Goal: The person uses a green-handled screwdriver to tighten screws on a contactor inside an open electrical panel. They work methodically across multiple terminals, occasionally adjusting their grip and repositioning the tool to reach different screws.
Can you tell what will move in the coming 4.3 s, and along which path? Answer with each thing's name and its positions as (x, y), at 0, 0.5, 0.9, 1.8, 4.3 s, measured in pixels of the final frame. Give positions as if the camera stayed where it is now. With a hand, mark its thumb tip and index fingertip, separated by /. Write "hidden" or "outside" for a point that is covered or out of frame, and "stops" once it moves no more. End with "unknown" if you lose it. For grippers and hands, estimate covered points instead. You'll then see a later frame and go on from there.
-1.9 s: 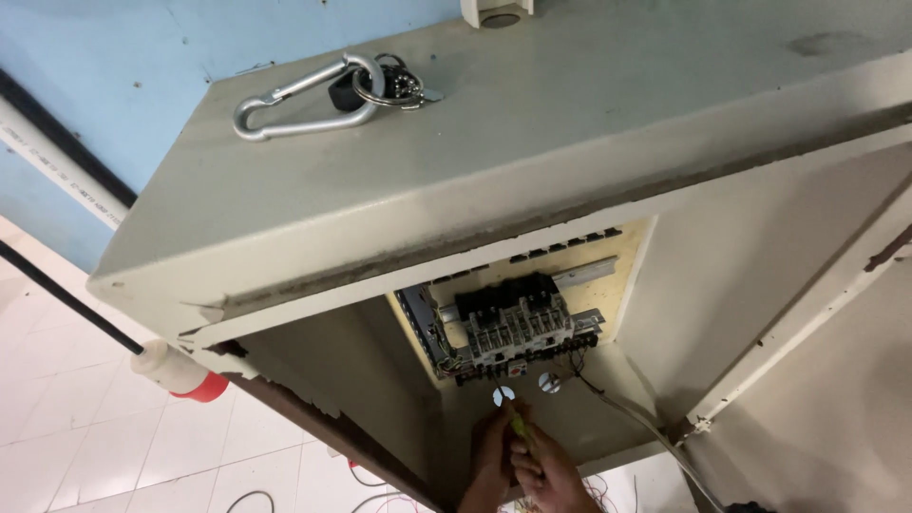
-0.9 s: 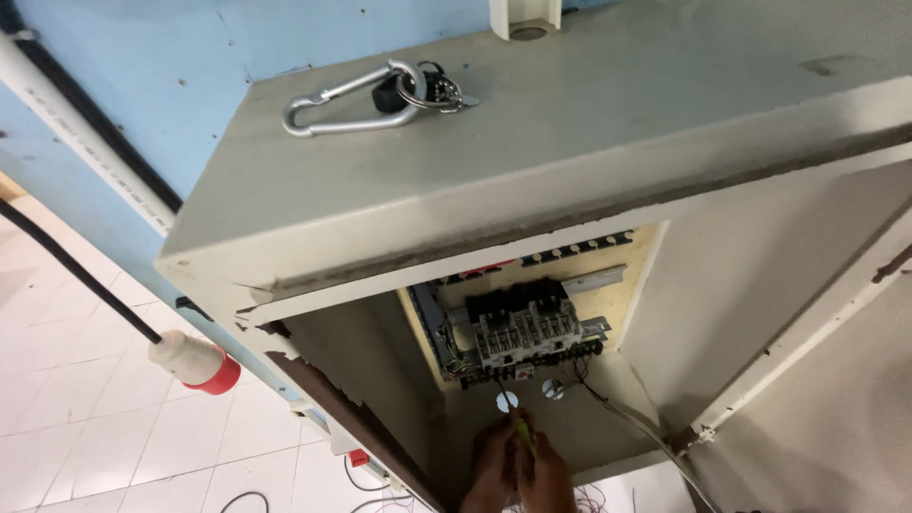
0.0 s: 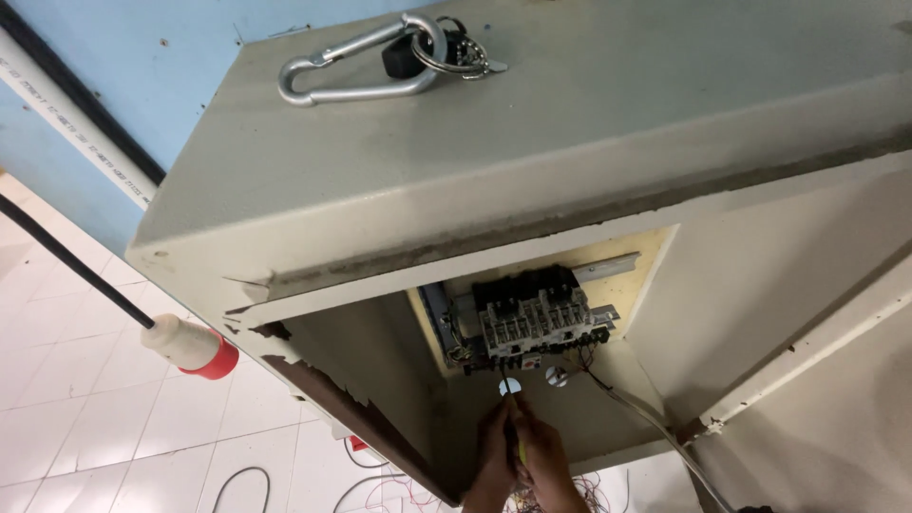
green-handled screwdriver: (514, 413) (500, 413) (502, 413) (506, 419) (491, 414)
left hand: (510, 403)/(530, 402) (505, 411)/(518, 408) (505, 419)/(510, 413) (509, 423)/(502, 408) (505, 481)/(515, 474)

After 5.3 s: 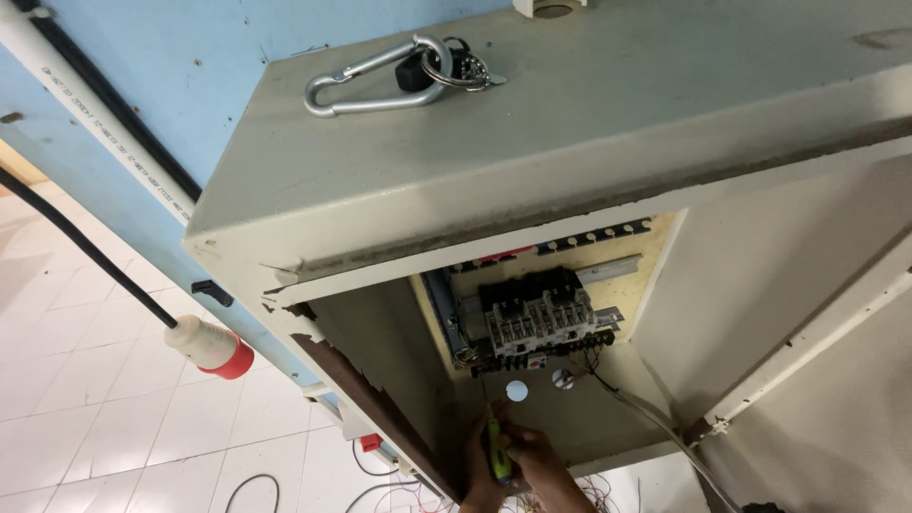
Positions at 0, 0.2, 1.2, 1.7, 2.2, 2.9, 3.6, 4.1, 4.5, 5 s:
green-handled screwdriver: (492, 422) (499, 425) (498, 424) (527, 436) (551, 423) stops
left hand: (486, 416)/(503, 403) (493, 409)/(499, 402) (489, 407)/(500, 403) (524, 422)/(527, 408) (548, 396)/(548, 396) (546, 395)/(544, 407) (539, 397)/(562, 409) (549, 393)/(560, 405) (547, 396)/(564, 398) (542, 397)/(558, 404)
right hand: (500, 435)/(489, 434) (501, 471)/(505, 440) (493, 481)/(508, 455) (523, 474)/(535, 454) (550, 454)/(556, 439) (553, 453)/(556, 438) (564, 430)/(540, 432) (561, 414)/(548, 429) (562, 413)/(547, 425) (552, 411)/(539, 431)

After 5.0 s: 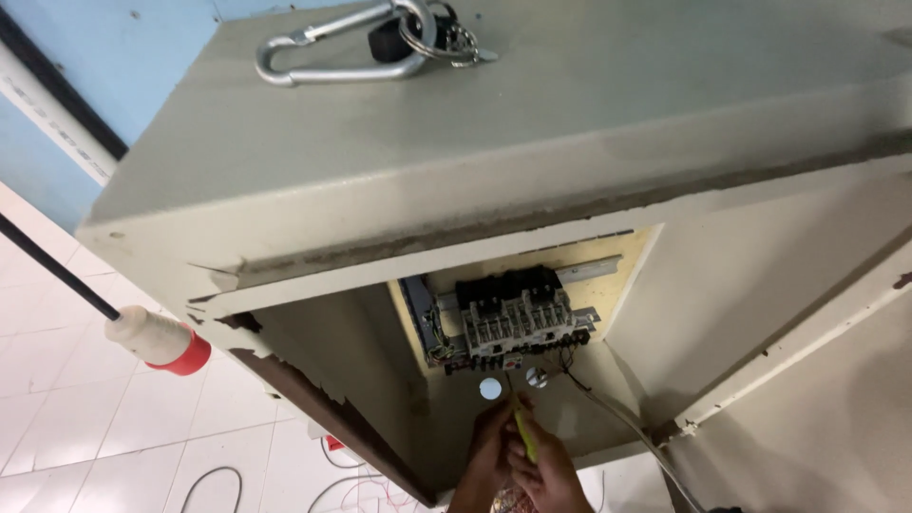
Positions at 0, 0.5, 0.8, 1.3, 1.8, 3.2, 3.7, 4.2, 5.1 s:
right hand: (522, 409)/(508, 428) (519, 404)/(523, 447) (529, 425)/(529, 413) (527, 415)/(525, 409) (527, 426)/(529, 414) (524, 414)/(519, 434) (542, 408)/(529, 415) (519, 419)/(523, 436) (521, 435)/(517, 428)

